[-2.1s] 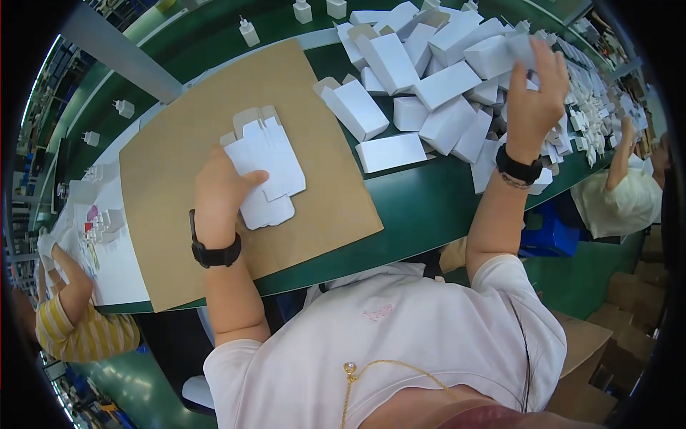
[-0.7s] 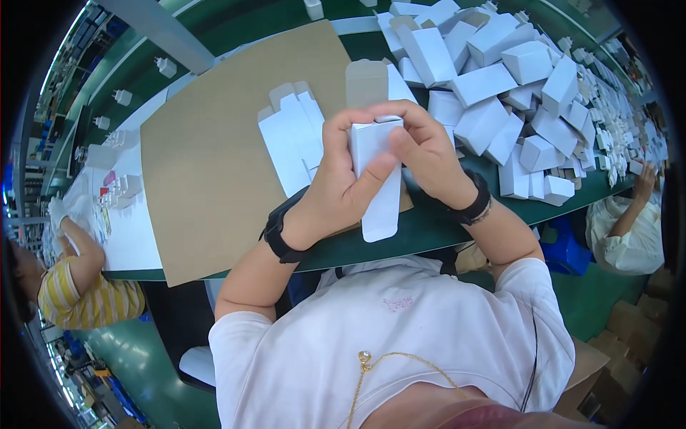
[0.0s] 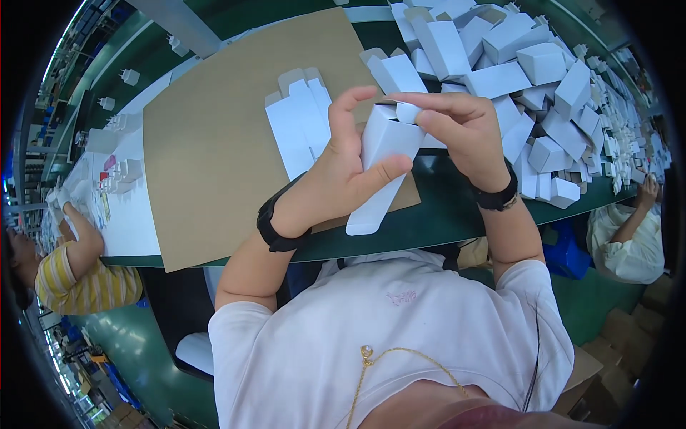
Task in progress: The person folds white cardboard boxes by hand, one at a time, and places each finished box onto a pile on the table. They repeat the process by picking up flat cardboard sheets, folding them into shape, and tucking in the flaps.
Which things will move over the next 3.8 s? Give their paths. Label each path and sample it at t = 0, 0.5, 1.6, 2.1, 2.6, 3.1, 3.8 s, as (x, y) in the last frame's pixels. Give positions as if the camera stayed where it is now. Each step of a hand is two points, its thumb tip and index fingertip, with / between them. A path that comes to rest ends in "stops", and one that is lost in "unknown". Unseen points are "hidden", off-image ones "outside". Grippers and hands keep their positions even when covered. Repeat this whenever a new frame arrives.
white cardboard box: (386, 159) (582, 50) (532, 26) stops
white cardboard box: (290, 134) (290, 134) (389, 125) (382, 156) (383, 157) (467, 42) (554, 59)
left hand: (407, 164)/(368, 91) (297, 121)/(254, 83) (395, 140)/(376, 94) (395, 144)/(365, 96) (404, 166)/(366, 92) (340, 122)/(301, 80) (299, 131)/(271, 97)
right hand: (420, 118)/(402, 103) (571, 72)/(603, 66) (399, 132)/(413, 125) (410, 124)/(401, 128) (414, 116)/(393, 97) (497, 79)/(528, 51) (413, 116)/(406, 98)

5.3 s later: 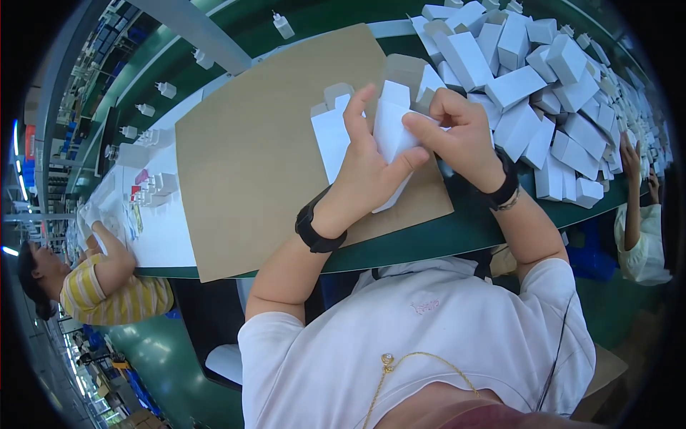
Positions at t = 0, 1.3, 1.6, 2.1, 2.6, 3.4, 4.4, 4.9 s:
white cardboard box: (394, 139) (400, 155) (601, 47) (572, 69) stops
white cardboard box: (332, 139) (332, 139) (339, 152) (401, 135) (415, 145) (408, 166) (619, 70) (613, 100)
white cardboard box: (463, 140) (463, 140) (463, 140) (463, 140) (463, 140) (463, 140) (463, 140) (444, 102)
left hand: (421, 151)/(374, 92) (397, 134)/(376, 94) (345, 147)/(306, 112) (403, 138)/(387, 135) (431, 153)/(388, 97) (430, 166)/(390, 105) (360, 128)/(336, 95) (359, 130)/(339, 102)
right hand: (410, 128)/(433, 127) (431, 135)/(415, 103) (607, 64)/(614, 42) (418, 128)/(417, 94) (423, 140)/(430, 118) (438, 116)/(415, 102) (624, 89)/(626, 61) (428, 144)/(406, 113)

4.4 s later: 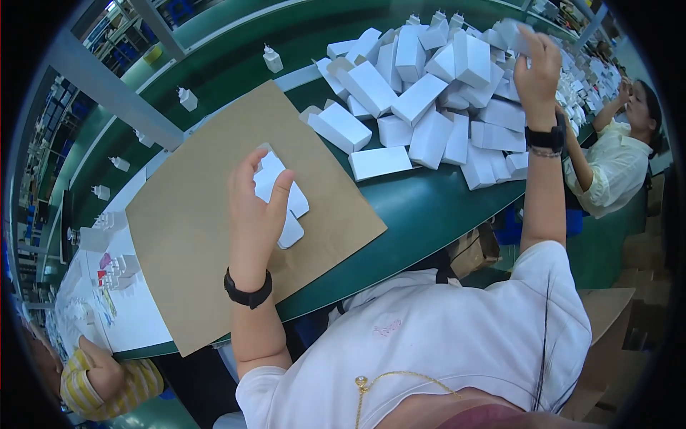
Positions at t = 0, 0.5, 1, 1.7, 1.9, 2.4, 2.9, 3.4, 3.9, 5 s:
white cardboard box: (472, 59) (472, 59) (470, 73) hidden hidden hidden hidden hidden hidden hidden
white cardboard box: (517, 39) (515, 68) (513, 71) (527, 100) (530, 101) (518, 103) (518, 103) (518, 103) hidden hidden
white cardboard box: (277, 198) (277, 198) (277, 198) (277, 198) (277, 198) (277, 198) (277, 198) (253, 205) (261, 199) (305, 160)
white cardboard box: (340, 127) (340, 127) (361, 84) (368, 89) (373, 87) stops
white cardboard box: (381, 163) (362, 134) (348, 113) (369, 123) (375, 119) stops
white cardboard box: (419, 98) (419, 98) (413, 97) (430, 87) stops
white cardboard box: (370, 88) (370, 88) (395, 53) (398, 54) (403, 52) (400, 52) (400, 52) (400, 52) hidden hidden
left hand: (291, 173)/(266, 149) (290, 175)/(269, 155) (287, 179)/(267, 158) (328, 154)/(302, 119) (327, 148)/(303, 116) (318, 146)/(294, 114) (273, 172)/(242, 145) (258, 200)/(226, 189) (274, 189)/(239, 182) (326, 181)/(288, 138)
right hand: (527, 54)/(521, 26) (357, 172)/(329, 150) (370, 143)/(369, 132) (404, 140)/(396, 131) (411, 157)/(404, 145) (504, 173)/(535, 150) (507, 155)/(533, 130) (528, 172)/(552, 162) (388, 142)/(375, 112) (312, 171)/(327, 155)

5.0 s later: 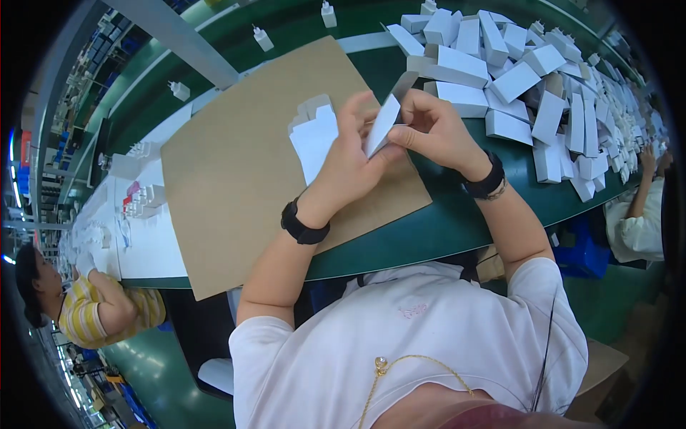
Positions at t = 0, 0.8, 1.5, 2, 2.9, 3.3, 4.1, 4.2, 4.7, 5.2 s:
white cardboard box: (384, 123) (386, 163) (442, 94) (484, 121) stops
white cardboard box: (314, 145) (314, 145) (314, 145) (317, 159) (379, 146) (381, 170) (389, 170) (385, 170) (510, 45) (514, 74)
white cardboard box: hidden hidden hidden hidden (404, 100) (404, 100) (404, 100) (404, 100) (402, 128) (415, 108)
left hand: (402, 152)/(371, 97) (395, 143)/(371, 111) (345, 134)/(299, 114) (323, 156)/(296, 124) (407, 167)/(377, 112) (397, 156)/(367, 116) (411, 169)/(365, 108) (408, 167)/(364, 109) (386, 148)/(367, 113) (403, 144)/(390, 117)
right hand: (391, 137)/(409, 125) (408, 131)/(397, 112) (471, 104)/(472, 69) (482, 148)/(474, 132) (389, 156)/(401, 138) (405, 131)/(390, 122) (411, 117)/(393, 108) (409, 123)/(393, 116) (521, 67)/(527, 38) (440, 118)/(442, 77)

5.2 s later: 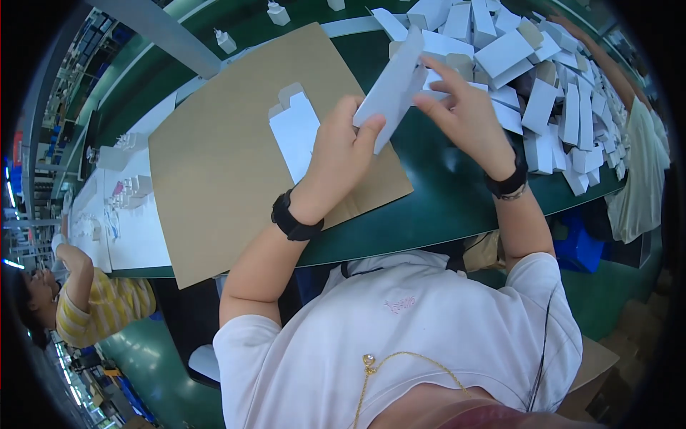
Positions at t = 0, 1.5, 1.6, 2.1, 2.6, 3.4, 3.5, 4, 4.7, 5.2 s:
white cardboard box: (392, 91) (367, 142) (367, 146) (370, 157) (369, 156) (427, 110) stops
white cardboard box: (294, 137) (294, 137) (294, 137) (294, 137) (294, 137) (304, 142) (300, 139) (306, 134) (316, 123) (349, 101)
left hand: (381, 129)/(369, 101) (391, 153)/(348, 78) (384, 148)/(357, 88) (387, 145)/(355, 93) (396, 150)/(349, 93) (319, 145)/(287, 106) (313, 146)/(286, 108) (320, 142)/(285, 100) (323, 137)/(295, 101) (361, 119)/(348, 95)
right hand: (421, 102)/(425, 60) (386, 113)/(391, 69) (387, 120)/(379, 82) (400, 107)/(377, 92) (389, 132)/(369, 106) (394, 125)/(385, 107) (383, 130)/(374, 113) (406, 141)/(401, 120) (341, 133)/(327, 85) (358, 107)/(360, 64)

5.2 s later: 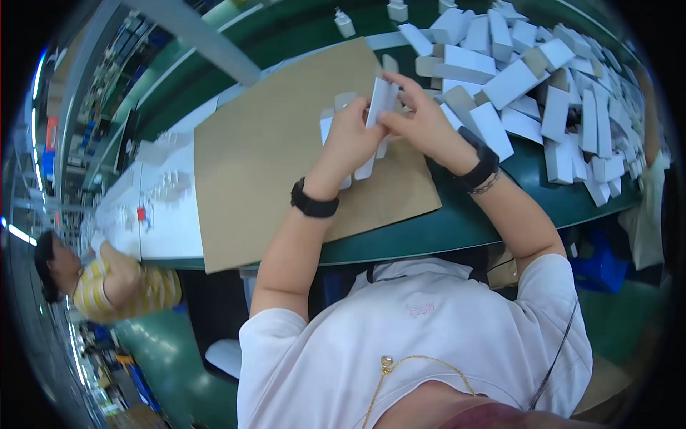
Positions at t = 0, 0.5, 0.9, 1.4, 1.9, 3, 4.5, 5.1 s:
white cardboard box: (377, 113) (386, 135) (387, 156) (374, 151) (381, 150) hidden hidden hidden
white cardboard box: (334, 134) (334, 134) (334, 134) (334, 134) (334, 134) (348, 137) (384, 135) (396, 164)
left hand: (388, 130)/(377, 107) (394, 140)/(358, 93) (391, 135)/(374, 106) (397, 147)/(366, 102) (389, 141)/(365, 101) (355, 136)/(323, 113) (382, 138)/(367, 151) (397, 150)/(383, 118)
right hand: (386, 118)/(387, 80) (384, 123)/(392, 95) (401, 113)/(392, 105) (406, 117)/(390, 104) (407, 136)/(389, 99) (399, 133)/(388, 111) (392, 121)/(397, 103) (396, 130)/(389, 127)

